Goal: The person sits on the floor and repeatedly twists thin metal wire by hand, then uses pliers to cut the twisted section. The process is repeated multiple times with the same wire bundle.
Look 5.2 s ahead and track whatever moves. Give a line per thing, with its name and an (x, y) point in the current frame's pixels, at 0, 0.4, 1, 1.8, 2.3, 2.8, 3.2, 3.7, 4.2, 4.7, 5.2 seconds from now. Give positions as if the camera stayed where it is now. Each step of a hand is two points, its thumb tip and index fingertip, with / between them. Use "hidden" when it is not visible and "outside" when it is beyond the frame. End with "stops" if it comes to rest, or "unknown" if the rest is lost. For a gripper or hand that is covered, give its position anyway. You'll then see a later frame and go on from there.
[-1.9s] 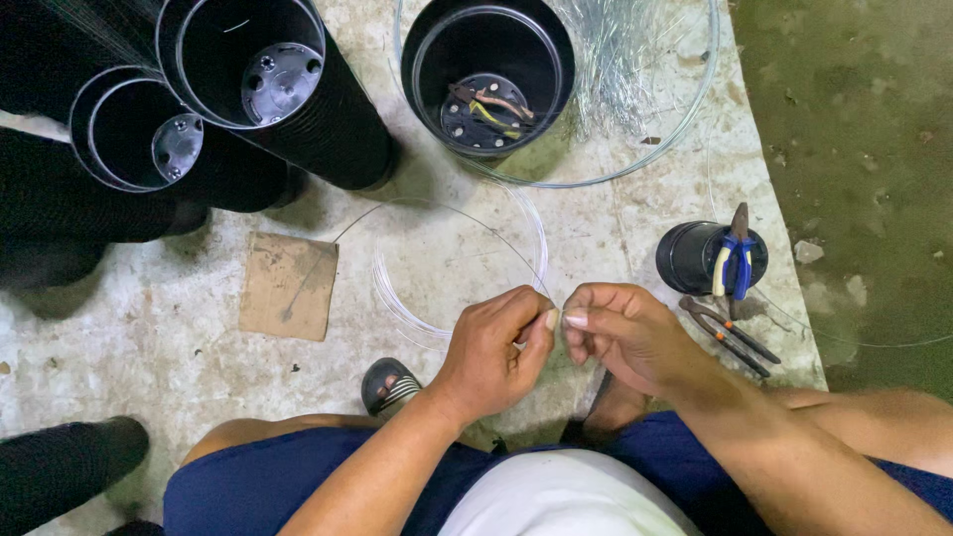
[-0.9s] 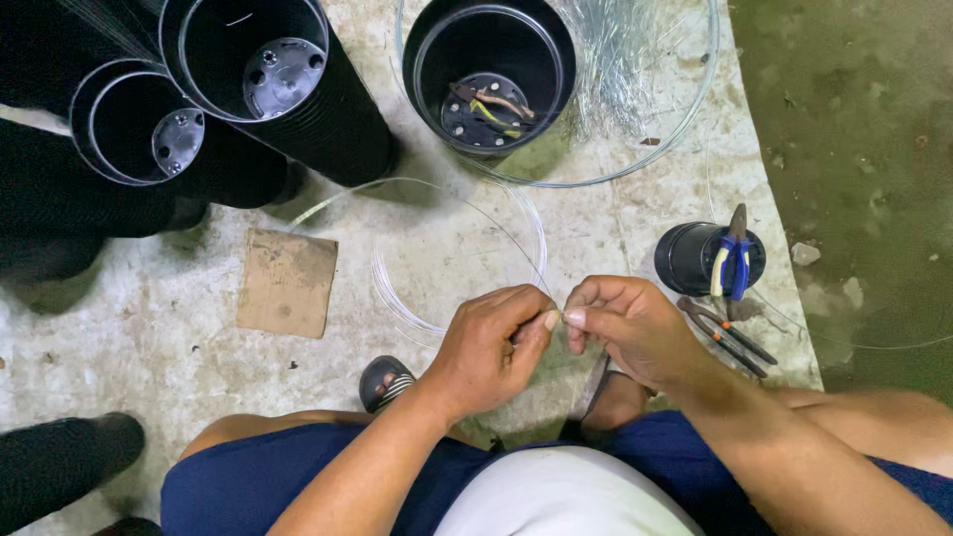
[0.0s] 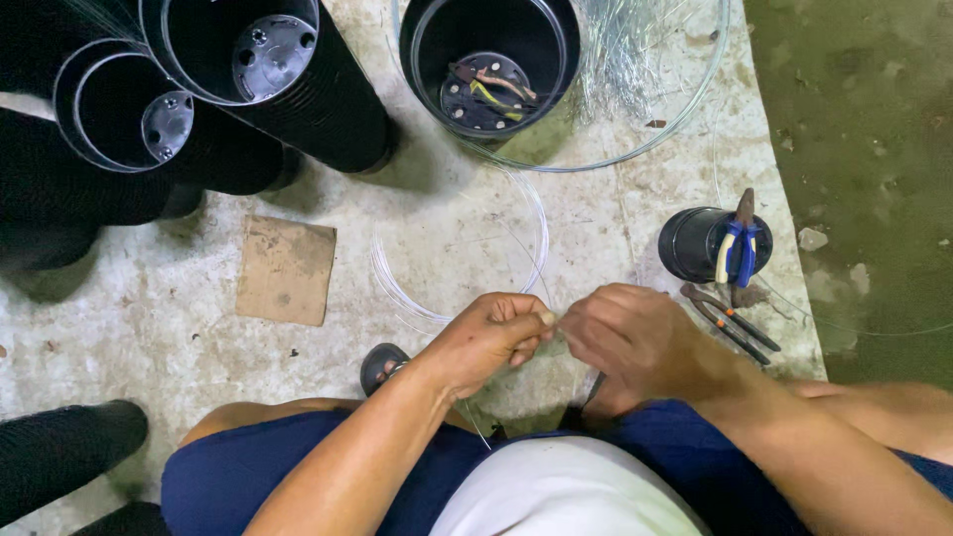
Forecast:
thin twisted metal wire strands: (554, 319) (568, 293) (578, 280) (588, 285) (642, 258) (568, 259) (540, 207) (535, 201) (493, 199) (478, 204) (540, 250)
left hand: (555, 321)/(552, 341) (557, 307)/(567, 278) (558, 296)/(563, 295) (558, 306)/(553, 311) (546, 304)/(538, 298) (551, 280)/(553, 239) (515, 247)/(529, 239) (507, 241)/(522, 235) (483, 228)/(498, 208) (481, 229)/(494, 210) (520, 272)/(533, 260)
right hand: (581, 378)/(579, 339) (584, 309)/(582, 293) (608, 274)/(605, 284) (670, 254)/(664, 271) (910, 169)/(904, 214) (607, 232)/(600, 244) (591, 165)/(590, 153) (580, 130)/(579, 125) (701, 94)/(706, 89) (735, 113)/(766, 79) (571, 246)/(576, 200)

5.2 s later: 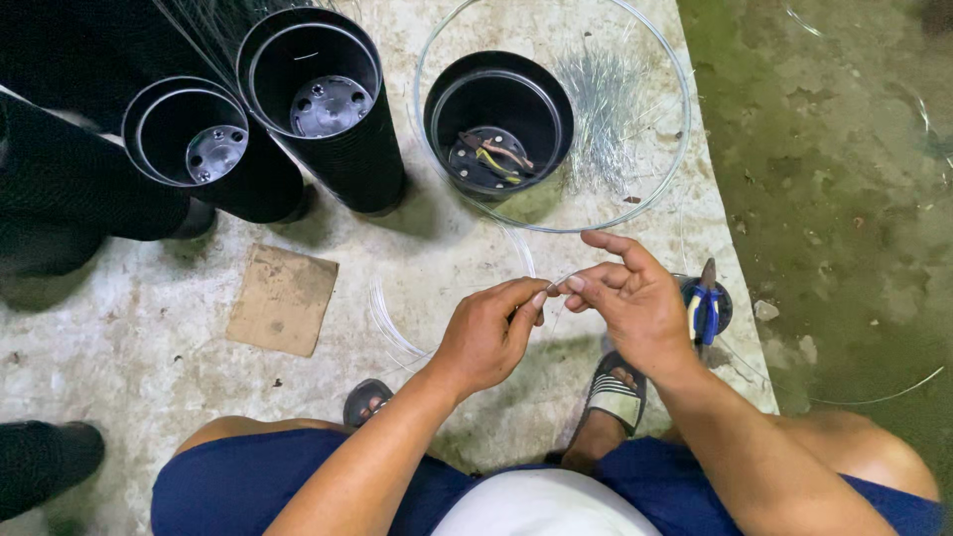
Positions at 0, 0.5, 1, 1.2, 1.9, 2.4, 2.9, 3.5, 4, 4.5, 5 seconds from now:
thin twisted metal wire strands: (554, 284) (561, 296) (558, 290) (557, 288) (553, 297) (554, 297) (551, 302) (551, 304) (552, 306) (544, 318) (567, 338)
left hand: (538, 302)/(548, 292) (555, 315)/(552, 302) (550, 306)/(548, 292) (544, 298)/(544, 290) (546, 308)/(545, 299) (548, 309)/(545, 300) (545, 315)/(543, 308) (542, 318)/(542, 308) (535, 311)/(537, 313) (538, 315)/(538, 305) (555, 347)/(559, 342)
right hand: (581, 283)/(584, 244) (590, 276)/(587, 274) (592, 272)/(588, 273) (594, 272)/(587, 275) (582, 290)/(579, 287) (580, 292)/(579, 289) (579, 297)/(577, 292) (575, 299)/(575, 294) (567, 313)/(569, 305) (556, 332)/(558, 322) (574, 326)/(578, 311)

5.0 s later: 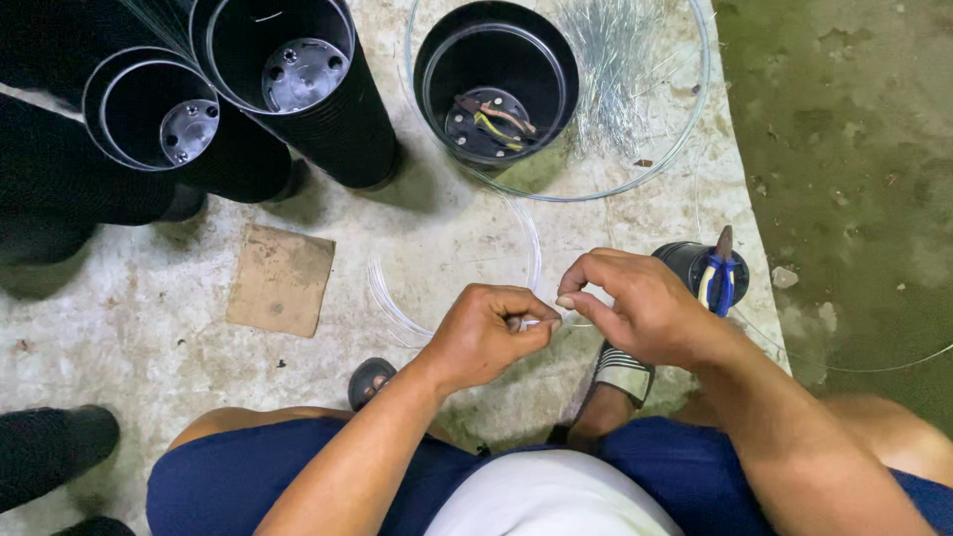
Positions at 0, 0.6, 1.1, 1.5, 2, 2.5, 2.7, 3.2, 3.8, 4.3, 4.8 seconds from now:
thin twisted metal wire strands: (563, 320) (578, 344) (553, 302) (549, 305) (562, 314) (570, 324) (573, 326) (548, 295) (553, 306) (561, 330) (557, 315)
left hand: (550, 329)/(555, 324) (565, 354)/(568, 352) (539, 309)/(545, 302) (544, 305)/(542, 298) (553, 323)/(553, 315) (557, 333)/(559, 328) (559, 335)/(564, 330) (540, 299)/(541, 287) (542, 318)/(543, 309) (551, 341)/(550, 336) (546, 324)/(541, 321)
right hand: (569, 308)/(573, 292) (589, 322)/(584, 326) (567, 318)/(560, 323) (562, 318)/(561, 308) (574, 302)/(565, 294) (578, 309)/(572, 311) (577, 312)/(569, 316) (565, 305)/(555, 303) (568, 311)/(566, 300) (570, 318)/(561, 318) (569, 325)/(571, 312)

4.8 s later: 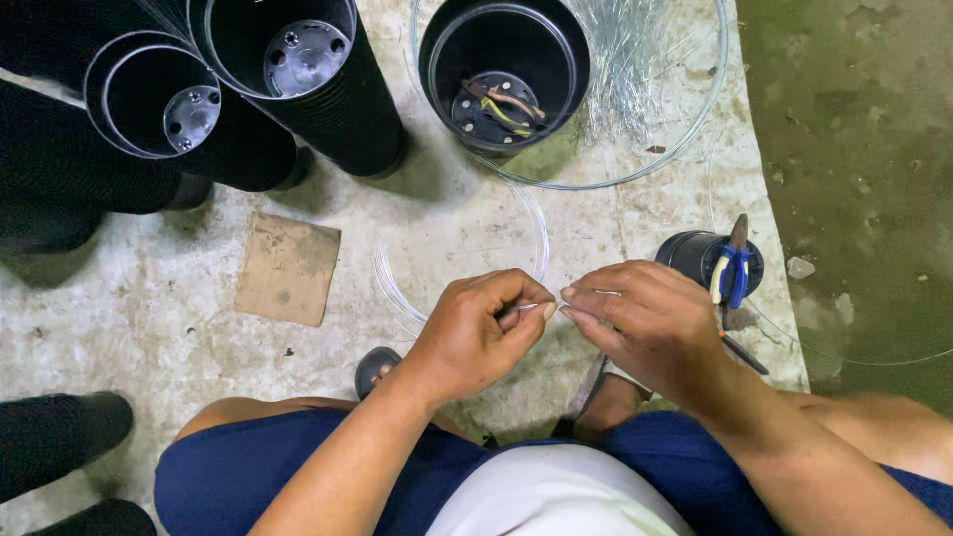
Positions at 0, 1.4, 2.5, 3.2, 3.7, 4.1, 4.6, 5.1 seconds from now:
thin twisted metal wire strands: (560, 304) (555, 299) (562, 319) (575, 323) (564, 313) (576, 338) (578, 349) (564, 338)
left hand: (548, 313)/(543, 310) (548, 306)/(545, 316) (560, 332)/(555, 331) (562, 339)/(553, 332) (551, 324)/(545, 319) (565, 355)/(549, 349) (560, 374)/(554, 363) (554, 346)/(546, 344)
right hand: (572, 314)/(574, 300) (589, 318)/(566, 298) (580, 324)/(578, 321) (583, 309)/(574, 321) (576, 323)/(579, 308) (583, 355)/(587, 339) (588, 362)/(591, 362) (584, 352)/(585, 336)

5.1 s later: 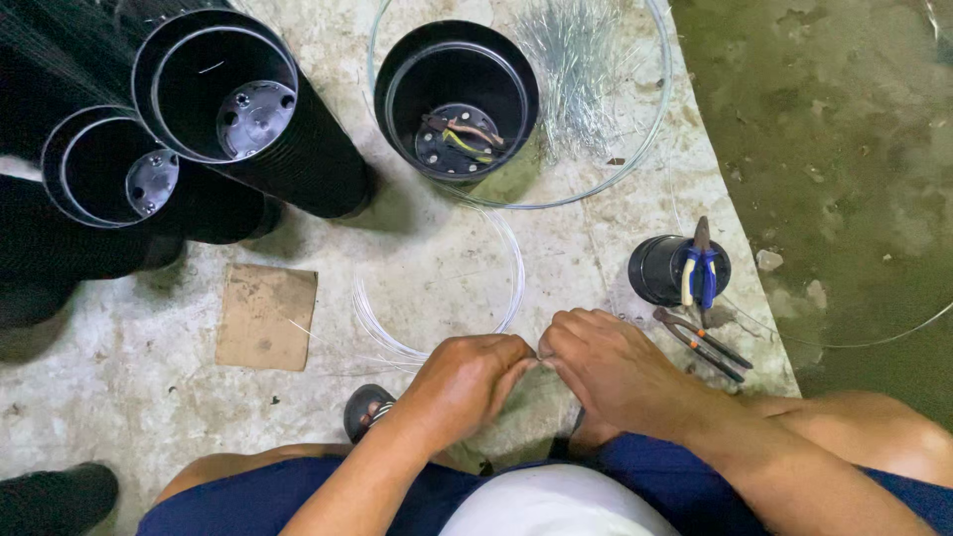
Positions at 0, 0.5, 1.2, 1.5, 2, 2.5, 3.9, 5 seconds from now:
thin twisted metal wire strands: (536, 359) (532, 244) (544, 230) (536, 237) (503, 212) (492, 226) (501, 230) (495, 238)
blue and cream handled pliers: (700, 264) (700, 264) (688, 246) (686, 250) (573, 256) (510, 323) stops
left hand: (527, 369)/(519, 366) (543, 344)/(526, 303) (515, 308)/(514, 293) (502, 308)/(502, 293) (465, 301)/(465, 291) (455, 307)/(454, 300) (466, 305)/(480, 314) (468, 306)/(455, 286)
right hand: (557, 370)/(556, 355) (558, 306)/(553, 305) (656, 260)/(702, 242) (669, 277)/(706, 249) (578, 279)/(590, 277) (521, 347)/(517, 327) (520, 348)/(514, 330) (521, 334)/(523, 315)

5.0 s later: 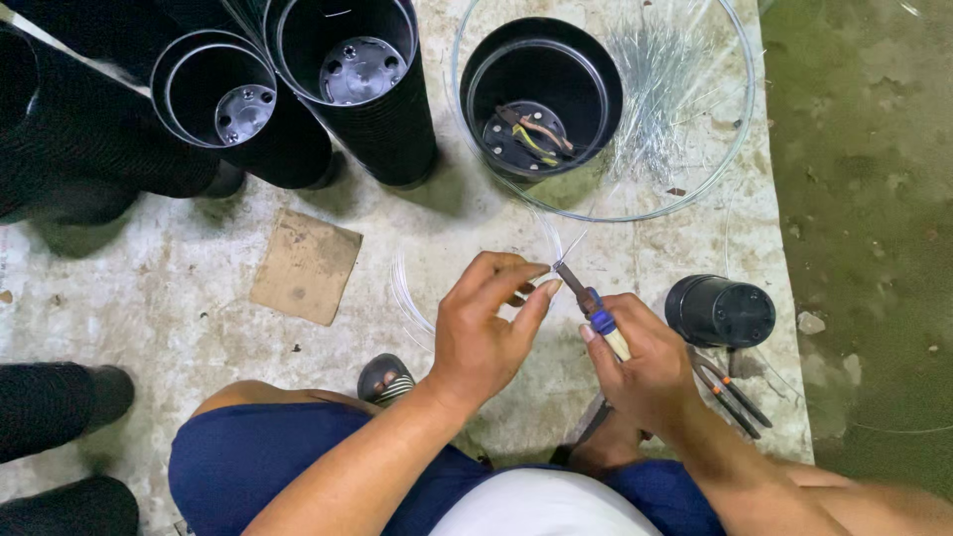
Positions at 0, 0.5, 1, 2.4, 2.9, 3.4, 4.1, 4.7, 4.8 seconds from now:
thin twisted metal wire strands: (587, 231) (586, 226) (588, 219) (588, 213) (593, 213) (592, 220) (595, 210) (582, 201) (584, 204)
blue and cream handled pliers: (597, 316) (586, 317) (584, 319) (590, 318) (594, 319) (594, 323) (740, 270) (742, 290) (758, 314)
left hand: (552, 291)/(542, 269) (538, 287)/(532, 274) (537, 292)/(531, 270) (543, 288)/(542, 279) (544, 290)/(544, 280) (542, 291)/(546, 287) (559, 288)/(564, 289) (560, 299)/(565, 303) (564, 301)/(568, 309)
right hand: (587, 331)/(592, 313) (576, 341)/(577, 320) (575, 347)/(575, 327) (576, 343)/(570, 326) (579, 342)/(581, 319) (584, 342)/(586, 317) (727, 276)/(762, 275) (723, 292)/(765, 276) (684, 264)/(699, 249)

